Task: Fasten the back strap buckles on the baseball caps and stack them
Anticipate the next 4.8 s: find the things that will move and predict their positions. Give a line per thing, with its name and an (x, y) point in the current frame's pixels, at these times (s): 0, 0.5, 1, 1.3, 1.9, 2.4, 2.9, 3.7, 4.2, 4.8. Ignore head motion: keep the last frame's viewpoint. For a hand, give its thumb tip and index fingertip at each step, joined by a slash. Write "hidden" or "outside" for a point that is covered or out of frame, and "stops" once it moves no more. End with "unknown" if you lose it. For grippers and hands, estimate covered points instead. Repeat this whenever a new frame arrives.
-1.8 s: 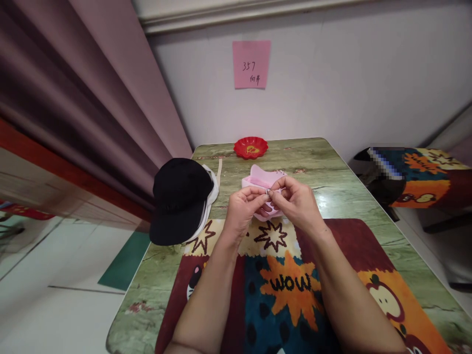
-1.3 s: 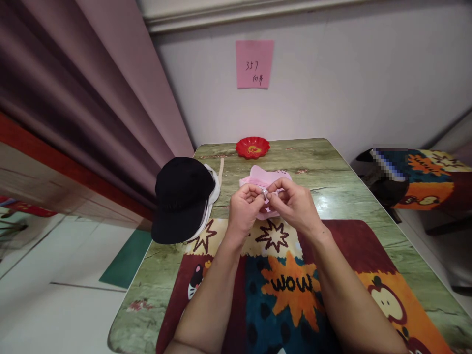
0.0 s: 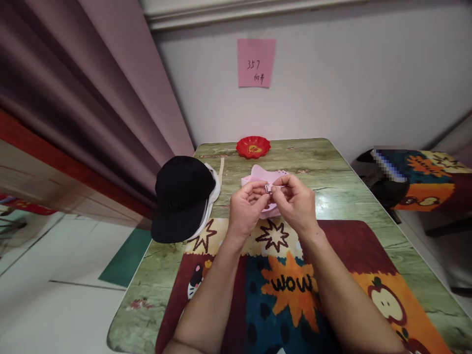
left hand: (274, 196)/(268, 186) (269, 195)/(272, 188) (271, 198)/(274, 191) (271, 197)/(274, 190) (274, 199)/(276, 191) (274, 198)/(279, 192) (273, 200)/(279, 194) (272, 198)/(261, 179) (265, 197)/(254, 180) (253, 192)/(243, 181)

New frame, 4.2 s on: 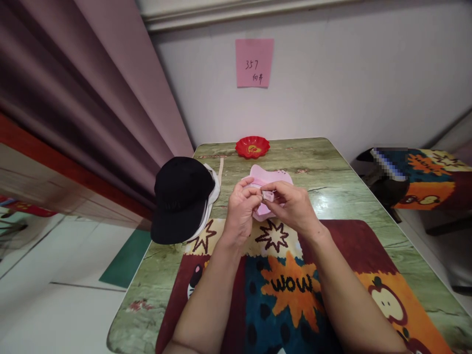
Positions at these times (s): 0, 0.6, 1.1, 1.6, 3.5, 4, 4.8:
pink baseball cap: (268, 192) (265, 191) (266, 191) (265, 193) (291, 186) (243, 169) (340, 157)
left hand: (264, 198)/(253, 180) (252, 192)/(241, 181) (262, 195)/(263, 194) (262, 196)/(260, 198) (232, 185)/(263, 194) (235, 175)/(233, 172) (267, 209)/(268, 210)
right hand: (265, 199)/(261, 193) (267, 197)/(268, 191) (269, 198)/(261, 185) (270, 194)/(270, 202) (325, 163)/(324, 160) (283, 180)/(276, 186) (364, 178)/(367, 177)

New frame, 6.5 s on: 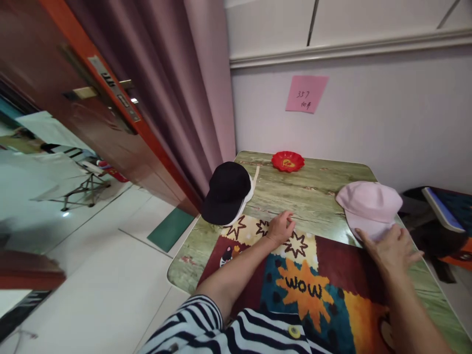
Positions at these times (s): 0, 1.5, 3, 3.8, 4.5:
black baseball cap: (226, 192) (230, 194) (294, 210) (293, 218) (305, 217)
left hand: (294, 225)/(295, 219) (228, 169)/(227, 170) unknown
right hand: (360, 228)/(389, 222) (339, 252)/(338, 250) (322, 211)/(313, 200) (316, 222)/(310, 217) (346, 207)/(342, 203)

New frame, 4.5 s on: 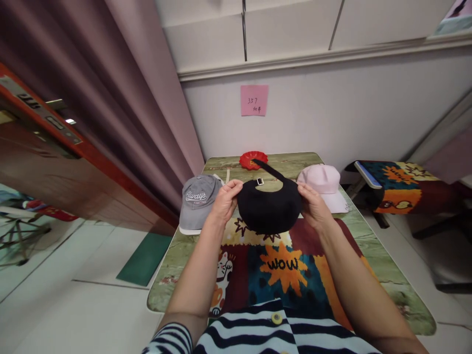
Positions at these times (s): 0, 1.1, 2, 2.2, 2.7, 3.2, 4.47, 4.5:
black baseball cap: (269, 204) (267, 220) (267, 211) (268, 211) (263, 210) (264, 211) stops
left hand: (243, 185)/(242, 187) (253, 202)/(253, 205) (258, 203)/(257, 198) (257, 205)/(257, 198) (261, 204)/(259, 197) (264, 206)/(260, 198) (267, 214)/(266, 204) (268, 214)/(266, 205)
right hand: (296, 187)/(295, 185) (266, 208)/(264, 208) (275, 194)/(275, 182) (277, 192)/(275, 186) (265, 200)/(268, 209) (264, 201)/(269, 210) (265, 207)/(269, 209) (265, 206)/(269, 209)

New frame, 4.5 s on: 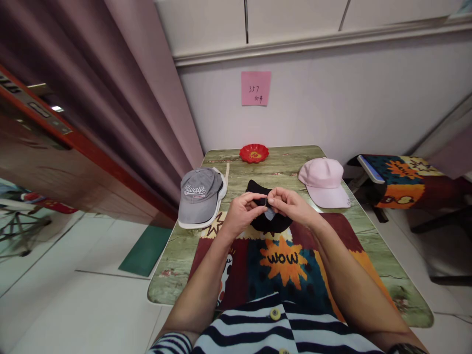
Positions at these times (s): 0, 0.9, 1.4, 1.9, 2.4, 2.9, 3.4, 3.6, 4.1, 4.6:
left hand: (269, 209)/(267, 200) (263, 204)/(258, 207) (255, 201)/(250, 200) (254, 196)/(251, 198) (261, 202)/(259, 203) (264, 201)/(260, 200) (265, 209)/(262, 200) (268, 208)/(263, 202) (268, 206)/(265, 198) (270, 206)/(266, 198)
right hand: (266, 201)/(270, 204) (265, 207)/(260, 200) (266, 207)/(262, 199) (283, 203)/(278, 195) (271, 205)/(267, 202) (263, 204)/(258, 199) (268, 199)/(267, 200) (271, 192)/(268, 198) (270, 192)/(273, 199) (270, 193)/(274, 199)

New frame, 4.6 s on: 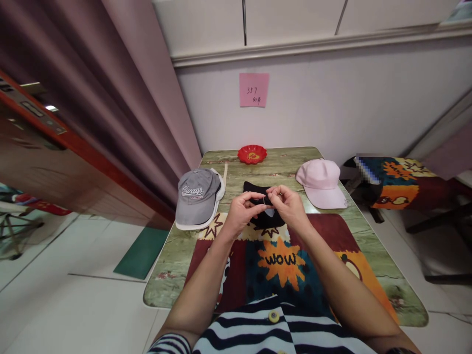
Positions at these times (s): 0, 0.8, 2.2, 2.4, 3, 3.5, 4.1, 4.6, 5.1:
left hand: (268, 207)/(264, 199) (269, 209)/(265, 201) (266, 208)/(261, 200) (264, 208)/(259, 200) (258, 203)/(257, 203) (253, 201)/(256, 203) (250, 200)/(254, 204) (251, 202)/(253, 206) (244, 203)/(246, 205)
right hand: (268, 194)/(272, 199) (266, 200)/(267, 204) (267, 205)/(262, 200) (265, 206)/(259, 198) (259, 207)/(256, 200) (260, 205)/(256, 199) (260, 204)/(254, 197) (261, 202)/(260, 199) (261, 205)/(260, 201)

